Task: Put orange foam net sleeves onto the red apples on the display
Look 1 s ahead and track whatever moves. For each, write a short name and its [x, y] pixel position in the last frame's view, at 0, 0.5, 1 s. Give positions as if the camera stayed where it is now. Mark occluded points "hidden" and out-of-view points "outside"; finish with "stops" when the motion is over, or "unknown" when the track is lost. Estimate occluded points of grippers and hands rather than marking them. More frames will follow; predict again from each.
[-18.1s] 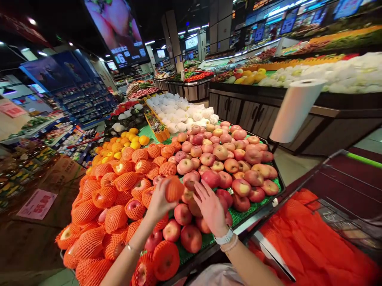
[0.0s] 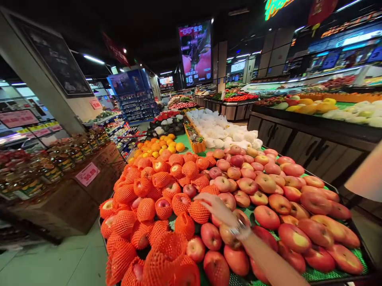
red apple: [190, 191] [195, 195] [202, 202]

